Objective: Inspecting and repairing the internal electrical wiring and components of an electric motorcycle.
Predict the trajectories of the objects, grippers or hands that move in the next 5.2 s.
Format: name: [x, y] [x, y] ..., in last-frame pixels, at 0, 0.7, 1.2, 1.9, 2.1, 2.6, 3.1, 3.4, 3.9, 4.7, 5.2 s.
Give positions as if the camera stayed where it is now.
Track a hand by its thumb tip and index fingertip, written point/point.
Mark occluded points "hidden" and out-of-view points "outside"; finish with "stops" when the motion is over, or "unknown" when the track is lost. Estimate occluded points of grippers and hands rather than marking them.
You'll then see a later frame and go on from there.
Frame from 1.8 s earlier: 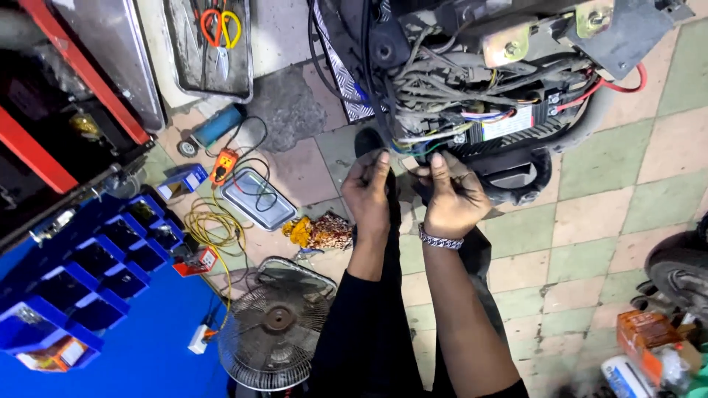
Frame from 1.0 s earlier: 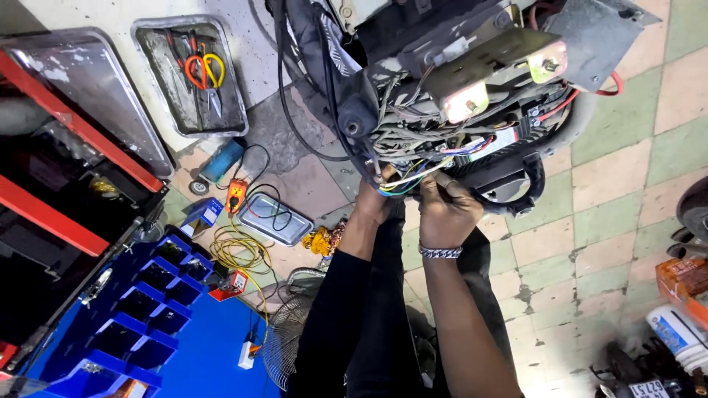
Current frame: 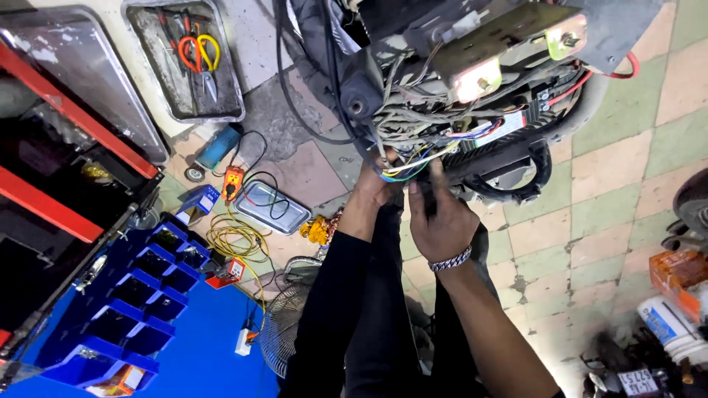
small metal wrench: hidden hidden hidden [331, 87] [370, 139] [415, 125] [409, 131] [405, 141] [398, 153] [399, 159] [322, 77]
left hand: [396, 150]/[401, 143] [346, 169]/[352, 159] [342, 103]/[345, 93] [341, 88]/[341, 74] [380, 143]/[381, 132] [439, 137]/[435, 126] [431, 142]/[430, 125] [431, 150]/[425, 131] [422, 160]/[420, 148] [417, 164]/[423, 153] [339, 86]/[343, 75]
right hand: [411, 185]/[437, 155] [408, 197]/[427, 155] [401, 177]/[425, 169] [424, 173]/[442, 169] [420, 176]/[439, 169] [418, 180]/[437, 169] [416, 180]/[434, 168] [414, 182]/[433, 171] [413, 182]/[435, 172] [416, 185]/[433, 173] [359, 131]/[361, 127]

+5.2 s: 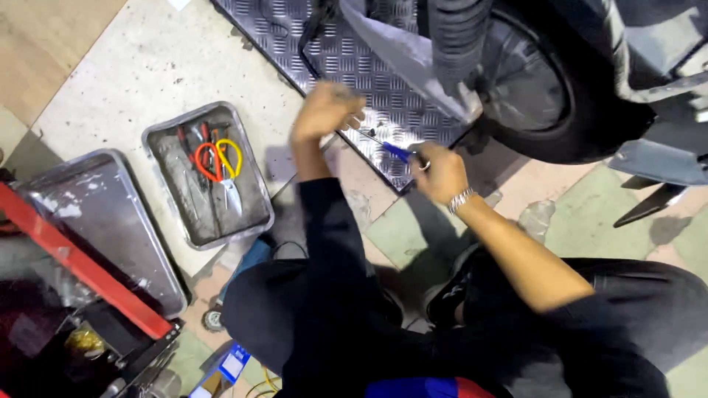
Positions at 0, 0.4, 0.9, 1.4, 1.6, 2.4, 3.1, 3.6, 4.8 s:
small metal wrench: [346, 101] [374, 112] [359, 159] outside hidden outside outside outside outside
left hand: [371, 104]/[374, 92] [386, 119]/[384, 110] [371, 153]/[366, 147] unknown
right hand: [416, 162]/[418, 155] [402, 140]/[404, 133] [391, 160]/[387, 157] outside unknown

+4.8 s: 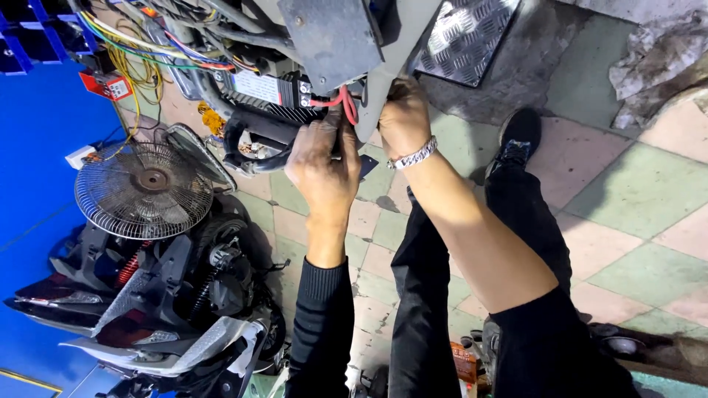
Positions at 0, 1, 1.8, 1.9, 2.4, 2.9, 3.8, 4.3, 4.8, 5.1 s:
small metal wrench: [336, 146] [336, 144] hidden hidden hidden hidden hidden hidden [185, 105] [183, 62]
left hand: [345, 124]/[339, 112] [343, 121]/[337, 106] [338, 125]/[335, 123] [337, 121]/[333, 121] [334, 128]/[326, 124] [338, 133]/[330, 125] [358, 148]/[338, 118] [269, 212]/[268, 205] [185, 103]/[192, 96] [185, 54]/[191, 50]
right hand: [362, 98]/[368, 87] [362, 98]/[364, 79] [379, 78]/[376, 82] [381, 84]/[376, 87] [401, 83]/[398, 93] [397, 75]/[396, 83] [414, 71]/[395, 89] [331, 207]/[336, 208] [282, 88]/[297, 89] [320, 62]/[334, 47]

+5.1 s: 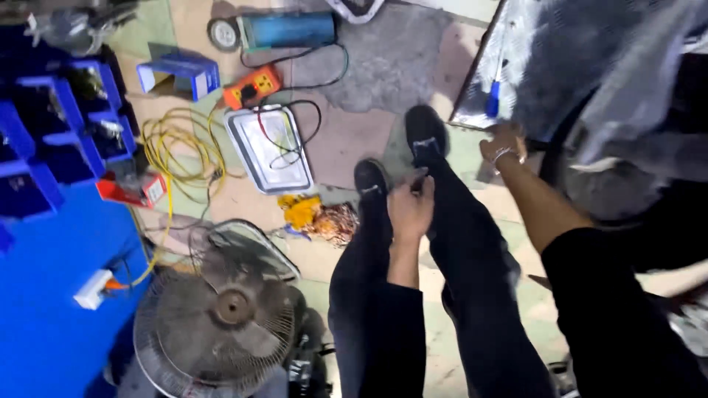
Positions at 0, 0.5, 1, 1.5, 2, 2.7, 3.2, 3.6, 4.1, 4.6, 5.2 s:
blue-handled long screwdriver: [497, 80] [497, 80] [497, 80] [491, 84] [508, 320] outside hidden hidden hidden hidden hidden
small metal wrench: [417, 182] [428, 207] [439, 201] [435, 206] [629, 306] hidden hidden hidden hidden hidden hidden
left hand: [431, 175]/[425, 166] [444, 205]/[439, 193] [456, 202]/[450, 187] [455, 210]/[449, 198] [645, 331]/[645, 285] [653, 202]/[666, 208] [668, 215]/[671, 233] [676, 210]/[683, 232] [646, 205]/[659, 217] [697, 232]/outside outside
right hand: [483, 142]/[492, 123] [450, 139]/[469, 121] [431, 122]/[449, 104] [450, 123]/[465, 114] [510, 342]/[492, 332] outside outside outside outside outside outside

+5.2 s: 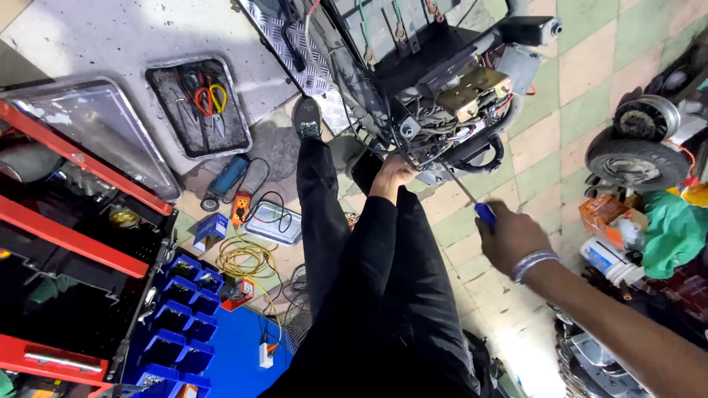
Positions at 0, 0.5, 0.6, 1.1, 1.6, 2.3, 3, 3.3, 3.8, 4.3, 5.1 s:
blue-handled long screwdriver: [469, 196] [470, 196] [473, 195] [530, 227] [565, 177] [557, 165] [551, 136] [535, 137] [578, 116] [558, 134] [525, 128]
left hand: [418, 144]/[408, 146] [410, 145]/[413, 145] [406, 145]/[412, 144] [480, 238]/[481, 241] [568, 213]/[551, 206] [563, 186]/[547, 184] [555, 151]/[540, 145] [542, 159]/[522, 162] [572, 157]/[571, 134] [567, 158]/[543, 158] [522, 159]/[518, 158]
right hand: [480, 220]/[488, 209] [480, 211]/[483, 203] [482, 209]/[484, 201] [532, 272]/[539, 246] [506, 107]/[497, 88] [458, 105]/[453, 95] [462, 107]/[457, 96] stops

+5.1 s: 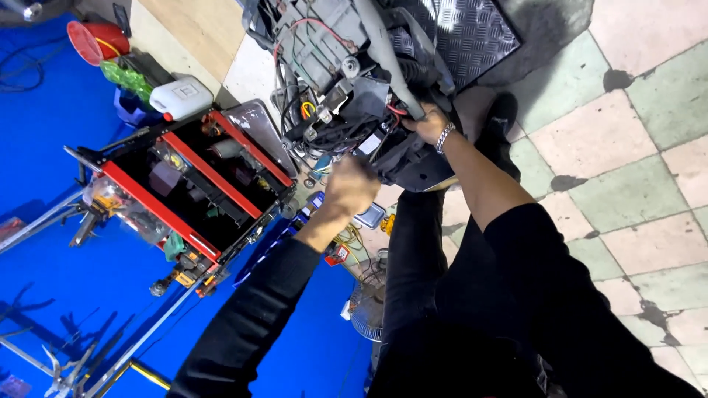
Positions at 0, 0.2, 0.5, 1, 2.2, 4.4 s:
blue-handled long screwdriver: [377, 148] [378, 151] [371, 156] [365, 225] [292, 174] outside
left hand: [369, 176]/[368, 174] [374, 174]/[374, 177] [362, 180]/[356, 165] [348, 275]/[341, 250] [286, 204]/[286, 193] outside
right hand: [402, 123]/[402, 109] [403, 123]/[402, 110] [414, 120]/[427, 101] [362, 231]/[363, 228] [303, 197]/[308, 196] outside

